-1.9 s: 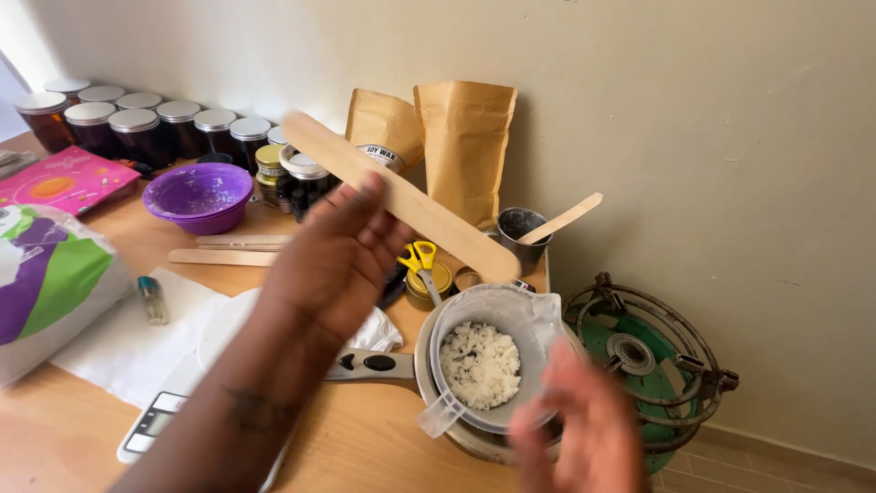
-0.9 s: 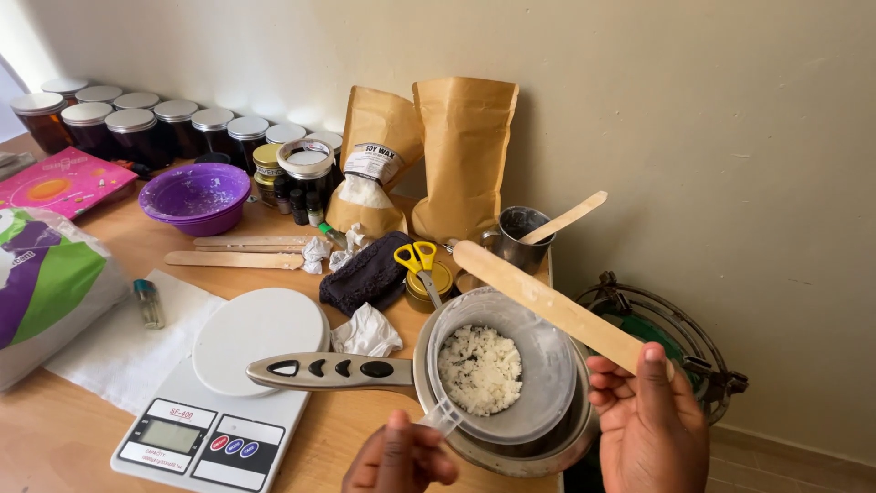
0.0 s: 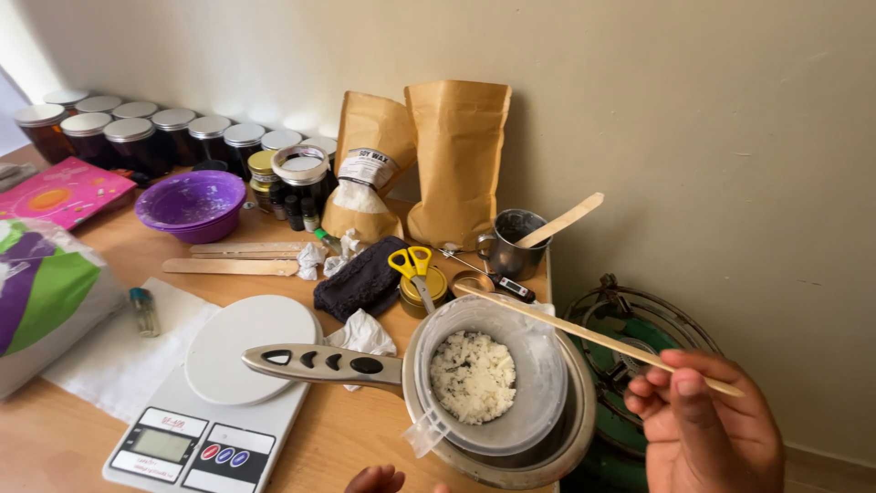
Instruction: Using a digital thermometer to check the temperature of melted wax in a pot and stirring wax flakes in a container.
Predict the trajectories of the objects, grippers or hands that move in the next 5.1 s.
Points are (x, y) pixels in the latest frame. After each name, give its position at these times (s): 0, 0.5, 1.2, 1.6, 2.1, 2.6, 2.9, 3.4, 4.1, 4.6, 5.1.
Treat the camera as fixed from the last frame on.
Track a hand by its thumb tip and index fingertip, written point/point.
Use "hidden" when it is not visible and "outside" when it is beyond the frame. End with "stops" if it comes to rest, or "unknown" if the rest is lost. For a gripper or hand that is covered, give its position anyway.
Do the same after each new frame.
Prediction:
wooden stirring stick: (600, 340) (649, 388) (592, 392) (574, 384) (557, 397) (559, 399) (574, 428) (552, 425) (550, 393) (527, 403) (579, 401)
clear plastic measuring jug of wax flakes: (491, 373) (491, 373) (491, 373) (483, 349) (495, 349) (513, 389) (513, 382) (504, 387) (504, 395) stops
right hand: (688, 380)/(673, 360) (757, 425)/(727, 407) (646, 411)/(640, 401) (628, 404)/(626, 395) (591, 402)/(592, 401) (599, 399)/(588, 404) (610, 405)/(597, 423) (555, 418)/(555, 431) (574, 408)/(569, 410) (555, 405)/(546, 408) (623, 414)/(613, 413)

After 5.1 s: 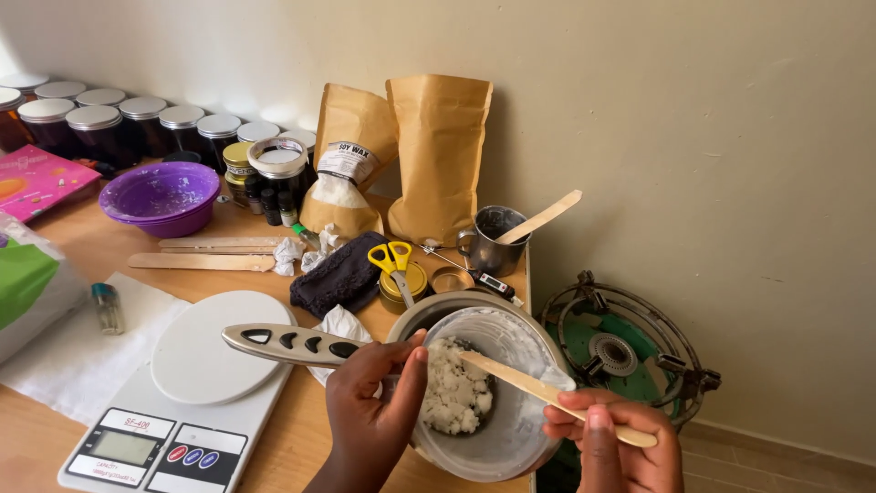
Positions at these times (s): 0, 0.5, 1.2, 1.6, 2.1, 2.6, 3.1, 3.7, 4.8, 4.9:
wooden stirring stick: (557, 397) (502, 381) (548, 441) (507, 422) (511, 384) (548, 402) (492, 400) (512, 414) (551, 378) (554, 384)
left hand: (421, 353)/(427, 349) (423, 354)/(426, 355) (421, 354)/(425, 369) (426, 357)/(424, 364) (425, 358)/(423, 361) (420, 356)/(421, 369) (415, 351)/(418, 366) (412, 346)/(419, 364) (419, 341)/(422, 330) (431, 342)/(421, 322)
right hand: (600, 409)/(590, 408) (525, 396)/(520, 390) (587, 419)/(579, 428) (518, 418)/(522, 423) (542, 396)/(534, 385) (583, 403)/(569, 409) (521, 397)/(512, 402) (518, 398)/(529, 413) (584, 364)/(585, 371) (570, 366)/(579, 375)

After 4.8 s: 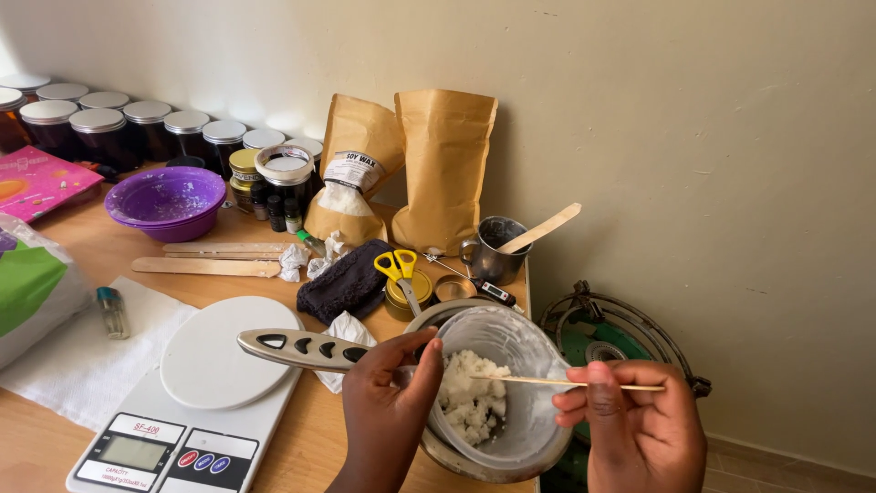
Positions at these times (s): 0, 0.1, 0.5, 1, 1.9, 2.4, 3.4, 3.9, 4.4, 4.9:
wooden stirring stick: (567, 382) (570, 387) (534, 385) (531, 371) (558, 387) (535, 391) (541, 392) (532, 353) (530, 362) (532, 366)
clear plastic measuring jug of wax flakes: (500, 386) (497, 383) (492, 384) (491, 387) (494, 390) (496, 390) (497, 389) (481, 348) stops
left hand: (438, 346)/(438, 336) (449, 347)/(437, 328) (440, 349)/(450, 341) (441, 350)/(445, 337) (441, 353)/(449, 348) (441, 353)/(449, 347) (436, 357)/(445, 341) (400, 370)/(417, 345) (417, 399)/(407, 349) (410, 403)/(408, 350)
right hand: (599, 368)/(599, 376) (586, 370)/(593, 379) (552, 362)/(548, 378) (569, 353)/(558, 369) (575, 372)/(562, 372) (584, 373)/(566, 389) (562, 377)/(551, 372) (554, 374)/(551, 353) (532, 349)/(528, 343) (531, 355)/(528, 351)

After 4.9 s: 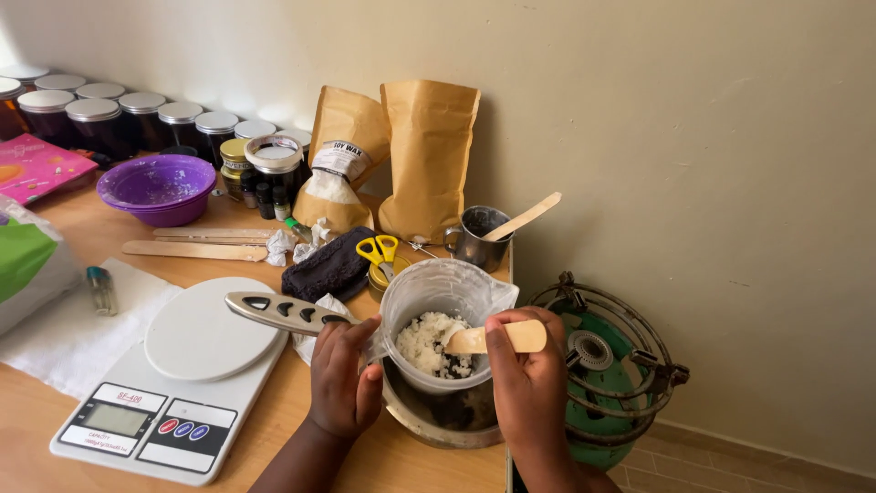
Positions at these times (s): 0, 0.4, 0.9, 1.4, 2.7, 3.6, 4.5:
wooden stirring stick: (494, 340) (493, 346) (494, 348) (494, 345) (503, 345) (487, 370) (477, 369)
clear plastic measuring jug of wax flakes: (443, 326) (443, 333) (441, 334) (443, 326) (447, 338) (451, 351) (462, 365)
left hand: (372, 372)/(376, 324) (374, 369)/(377, 322) (374, 348)/(377, 321) (400, 324)/(384, 292) (387, 328)/(399, 319) (385, 330)/(379, 374) (405, 340)/(411, 346)
right hand: (493, 329)/(491, 327) (493, 331)/(491, 328) (494, 333)/(492, 331) (492, 333)/(491, 330) (537, 342)/(508, 332) (502, 380)/(476, 364) (480, 365)/(497, 359)

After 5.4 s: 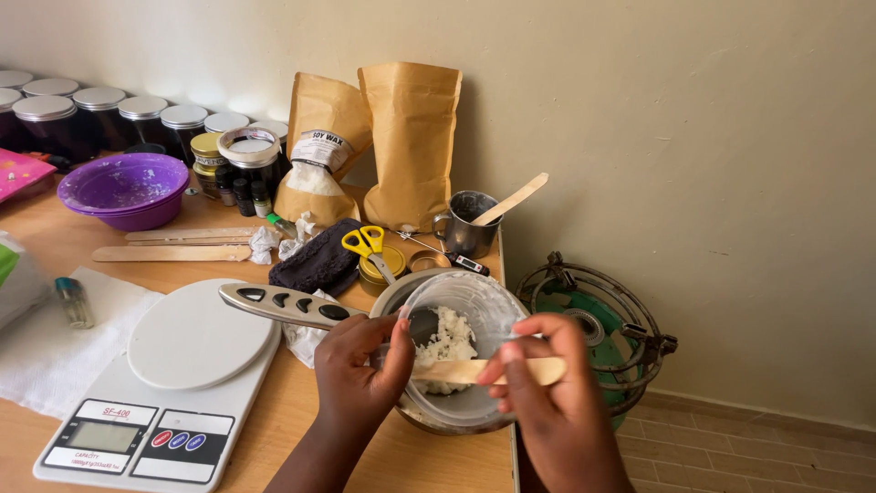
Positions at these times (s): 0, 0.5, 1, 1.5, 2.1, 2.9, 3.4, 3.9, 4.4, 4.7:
wooden stirring stick: (486, 371) (496, 378) (515, 350) (502, 332) (469, 322) (481, 339) (493, 346) (522, 335) (505, 336) (482, 318)
clear plastic measuring jug of wax flakes: (465, 345) (458, 343) (452, 329) stops
left hand: (404, 323)/(412, 339) (398, 315)/(401, 354) (391, 306)/(386, 356) (392, 307)/(383, 356) (394, 310)/(373, 360) (396, 312)/(382, 361) (397, 314)/(385, 362) (396, 313)/(403, 349) (398, 313)/(402, 354) (399, 314)/(397, 357)
right hand: (508, 353)/(514, 337) (488, 360)/(503, 374) (512, 331)/(520, 345) (508, 316)/(498, 305) (492, 304)/(475, 311) (507, 318)/(485, 322) (508, 332)/(483, 337) (549, 313)/(525, 319) (518, 311)/(502, 324) (499, 294)/(481, 305)

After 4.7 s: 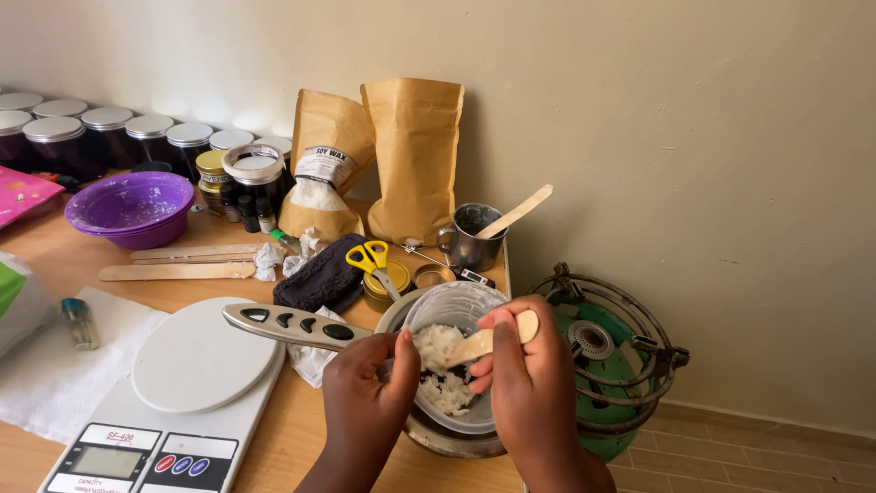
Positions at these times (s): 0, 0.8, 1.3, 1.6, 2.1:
wooden stirring stick: (490, 340) (512, 345) (478, 356) (509, 354) (485, 353)
right hand: (507, 315)/(489, 326) (535, 317)/(514, 329) (498, 329)/(477, 342) (529, 330)/(505, 340) (507, 336)/(488, 335)

